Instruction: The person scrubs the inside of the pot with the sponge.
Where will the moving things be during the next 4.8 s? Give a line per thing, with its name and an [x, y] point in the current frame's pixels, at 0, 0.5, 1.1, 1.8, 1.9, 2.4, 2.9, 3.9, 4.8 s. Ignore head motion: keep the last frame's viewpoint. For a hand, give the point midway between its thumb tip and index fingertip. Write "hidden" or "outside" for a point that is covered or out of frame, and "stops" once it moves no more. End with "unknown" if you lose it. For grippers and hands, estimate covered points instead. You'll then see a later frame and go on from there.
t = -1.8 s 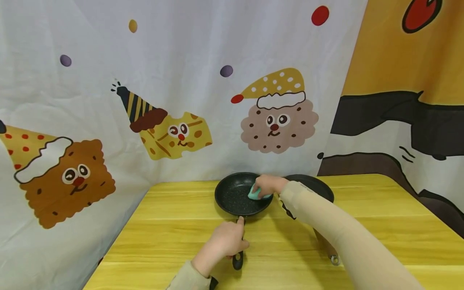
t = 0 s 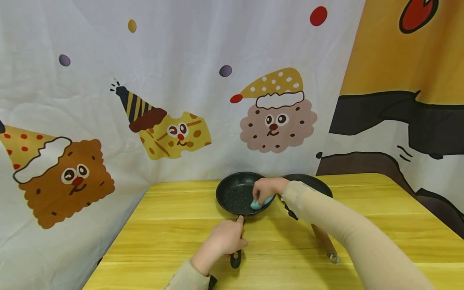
teal sponge: [260, 202] [254, 206] [250, 207] [241, 206] [239, 206] [231, 200] [229, 192] [237, 184] [251, 191]
right hand: [258, 205] [254, 210] [247, 211] [233, 208] [232, 207] [224, 197] [227, 188] [239, 184] [250, 191]

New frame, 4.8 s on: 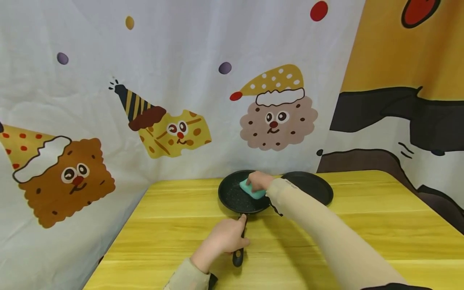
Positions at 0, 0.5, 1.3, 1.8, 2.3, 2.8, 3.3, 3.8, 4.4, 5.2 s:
teal sponge: [252, 189] [254, 192] [253, 195] [252, 200] [247, 203] [242, 204] [239, 201] [235, 197] [240, 190] [255, 191]
right hand: [250, 190] [251, 193] [250, 197] [249, 204] [247, 204] [241, 205] [235, 206] [231, 198] [236, 191] [253, 192]

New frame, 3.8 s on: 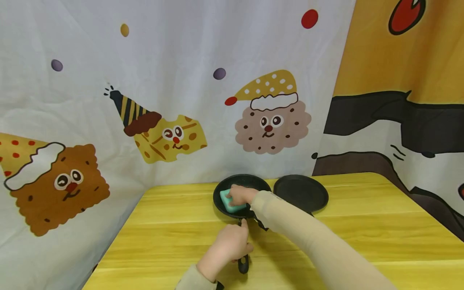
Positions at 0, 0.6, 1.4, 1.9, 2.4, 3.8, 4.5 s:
teal sponge: [231, 201] [236, 194] [251, 194] [252, 202] [242, 207] [237, 194] [243, 196]
right hand: [228, 202] [232, 195] [249, 196] [251, 204] [241, 210] [235, 195] [240, 197]

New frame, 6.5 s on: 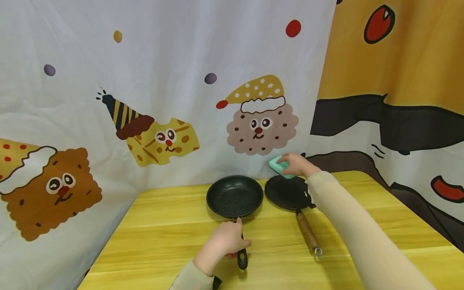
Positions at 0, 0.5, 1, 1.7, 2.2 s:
teal sponge: [282, 167] [307, 166] [321, 172] [324, 184] [325, 186]
right hand: [282, 168] [308, 169] [323, 176] [324, 183] [324, 184]

